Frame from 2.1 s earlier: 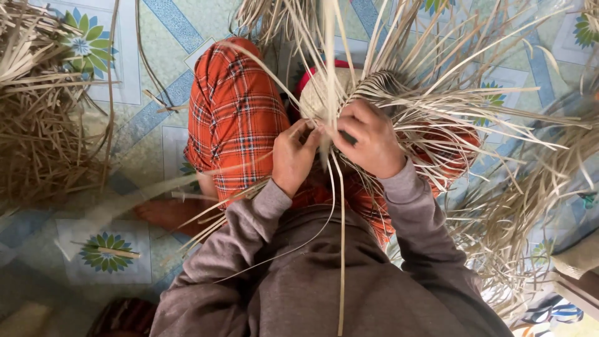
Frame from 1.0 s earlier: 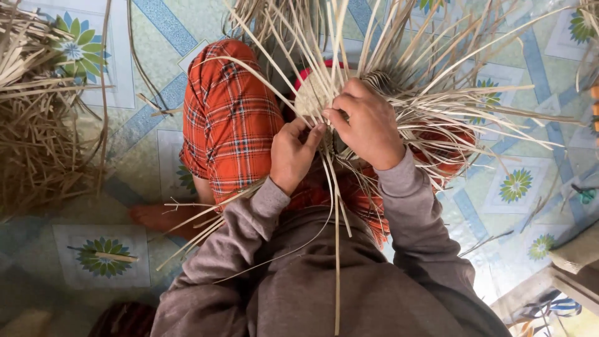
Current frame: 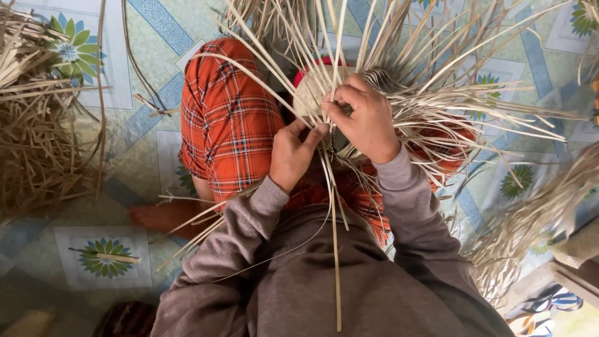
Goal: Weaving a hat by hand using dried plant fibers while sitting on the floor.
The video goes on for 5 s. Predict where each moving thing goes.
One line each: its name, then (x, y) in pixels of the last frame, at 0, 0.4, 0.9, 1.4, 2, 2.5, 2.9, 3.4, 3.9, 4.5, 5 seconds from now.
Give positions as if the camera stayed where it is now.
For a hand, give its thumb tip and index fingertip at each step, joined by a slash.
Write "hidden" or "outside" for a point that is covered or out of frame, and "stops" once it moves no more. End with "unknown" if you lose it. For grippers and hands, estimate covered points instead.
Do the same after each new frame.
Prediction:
left hand: (322, 124)/(320, 130) (325, 127)/(324, 132) (324, 120)/(323, 133) (326, 127)/(323, 130) (324, 121)/(324, 126) (329, 121)/(325, 126) (331, 122)/(325, 125) (331, 124)/(325, 122) (328, 123)/(322, 118) (319, 110)/(307, 131) (292, 163)/(297, 151)
right hand: (328, 103)/(337, 108) (324, 110)/(336, 111) (333, 123)/(334, 129) (319, 97)/(327, 100) (325, 122)/(335, 119) (348, 122)/(354, 126) (352, 124)/(353, 123) (353, 114)/(358, 125) (390, 3)/outside (332, 197)/(336, 186) (316, 153)/(315, 140)

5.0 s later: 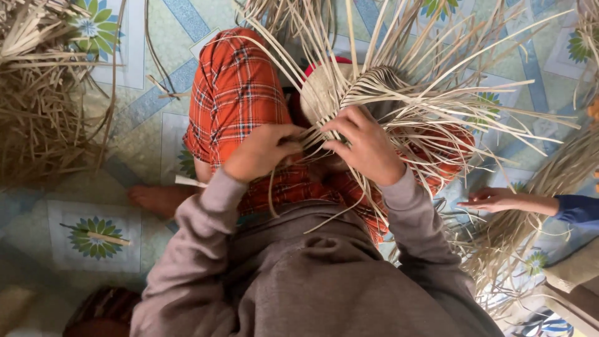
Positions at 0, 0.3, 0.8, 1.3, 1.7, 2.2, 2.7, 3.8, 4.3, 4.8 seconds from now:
left hand: (299, 152)/(304, 141) (212, 163)/(209, 151) (310, 131)/(305, 125) (325, 154)/(319, 154) (327, 156)/(325, 154) (338, 153)/(315, 128) (317, 160)/(319, 151) (332, 143)/(320, 134) (319, 129)/(320, 126) (341, 118)/(333, 114)
right hand: (323, 145)/(323, 130) (330, 133)/(330, 130) (337, 131)/(335, 127) (342, 136)/(343, 135) (353, 176)/(341, 156) (334, 190)/(334, 178) (339, 163)/(336, 149) (343, 145)/(345, 141) (335, 139)/(339, 134) (349, 123)/(345, 116)

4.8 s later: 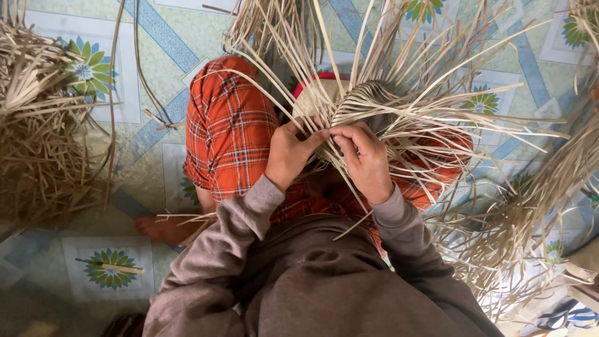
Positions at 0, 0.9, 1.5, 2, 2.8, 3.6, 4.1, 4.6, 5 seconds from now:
left hand: (329, 132)/(321, 127) (326, 116)/(301, 140) (306, 142)/(302, 138) (306, 140)/(306, 137) (302, 139)/(301, 137) (307, 135)/(302, 135) (307, 135)/(305, 142) (309, 134)/(305, 141) (312, 130)/(305, 143)
right hand: (335, 136)/(331, 131) (269, 187)/(271, 186) (261, 225)/(259, 226) (336, 145)/(316, 123) (304, 123)/(308, 118) (314, 122)/(310, 121) (325, 132)/(323, 138) (319, 129)/(323, 130) (320, 119)/(321, 123)

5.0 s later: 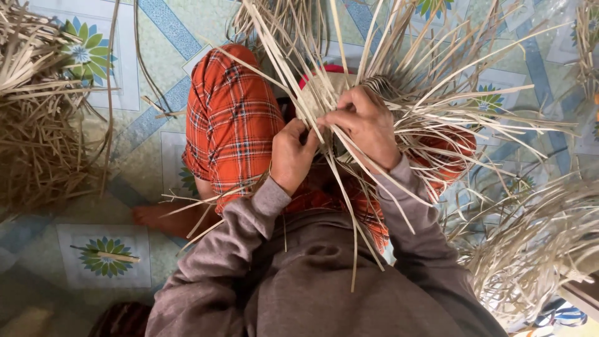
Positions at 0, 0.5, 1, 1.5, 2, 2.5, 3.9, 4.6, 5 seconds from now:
left hand: (319, 126)/(311, 139) (322, 125)/(318, 130) (326, 123)/(322, 129) (330, 127)/(325, 127) (335, 123)/(325, 122) (334, 125)/(327, 125) (331, 123)/(321, 120) (323, 128)/(315, 132) (333, 127)/(320, 141)
right hand: (328, 116)/(328, 119) (326, 121)/(332, 120) (332, 116)/(333, 119) (341, 125)/(351, 123) (352, 123)/(353, 122) (354, 124)/(357, 127) outside (387, 76)/(371, 72) (447, 69)/(461, 60)

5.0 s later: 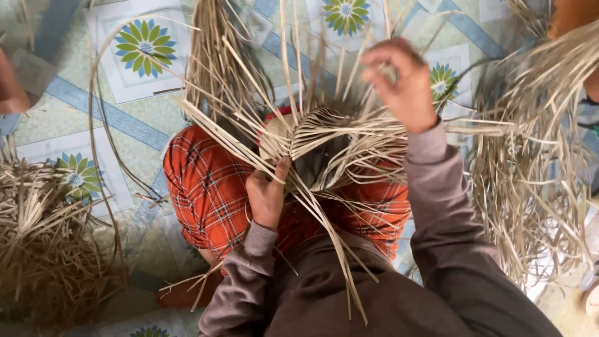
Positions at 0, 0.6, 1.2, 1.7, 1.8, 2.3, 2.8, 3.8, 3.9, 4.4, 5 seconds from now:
left hand: (286, 163)/(283, 177) (285, 158)/(282, 165) (293, 157)/(289, 163) (284, 156)/(281, 155) (288, 156)/(282, 154) (273, 173)/(268, 168) (186, 241)/(186, 225) (266, 183)/(264, 187) (272, 182)/(268, 183) (273, 180)/(275, 179) (274, 179)/(269, 178)
right hand: (357, 81)/(363, 70) (374, 163)/(372, 154) (323, 153)/(343, 103) (305, 178)/(301, 144) (296, 215)/(281, 176) (327, 226)/(325, 220) (312, 189)/(302, 186) (264, 169)/(246, 163) (267, 169)/(257, 163) (303, 202)/(295, 207) (309, 222)/(306, 213)

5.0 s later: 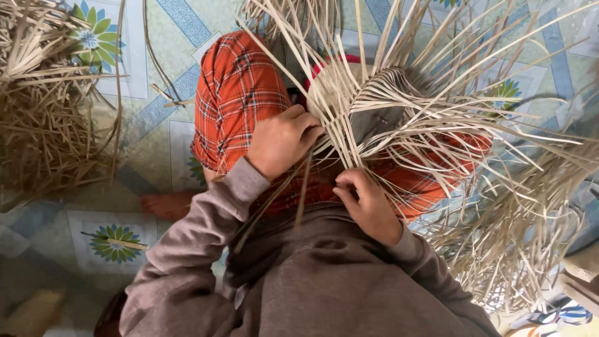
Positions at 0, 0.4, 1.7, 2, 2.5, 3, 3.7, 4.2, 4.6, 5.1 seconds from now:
long single dried fiber strip: (151, 52) (151, 52) (151, 52) (151, 52) (151, 52) outside outside outside (279, 43) (462, 159)
left hand: (318, 130)/(313, 127) (314, 133)/(314, 125) (349, 107)/(329, 122) (342, 97)/(328, 114) (337, 95)/(308, 73) (130, 72)/(130, 83) (161, 58)/(158, 61) (150, 57)/(148, 48) (338, 173)/(338, 165) (397, 198)/(401, 196)
right hand: (336, 188)/(337, 178) (328, 177)/(314, 151) (345, 159)/(364, 133) (352, 154)/(351, 147) (335, 139)/(337, 135) (334, 138)/(335, 134) (340, 140)/(341, 139) (340, 142)/(337, 137) (359, 178)/(361, 152) (507, 124)/(499, 125)

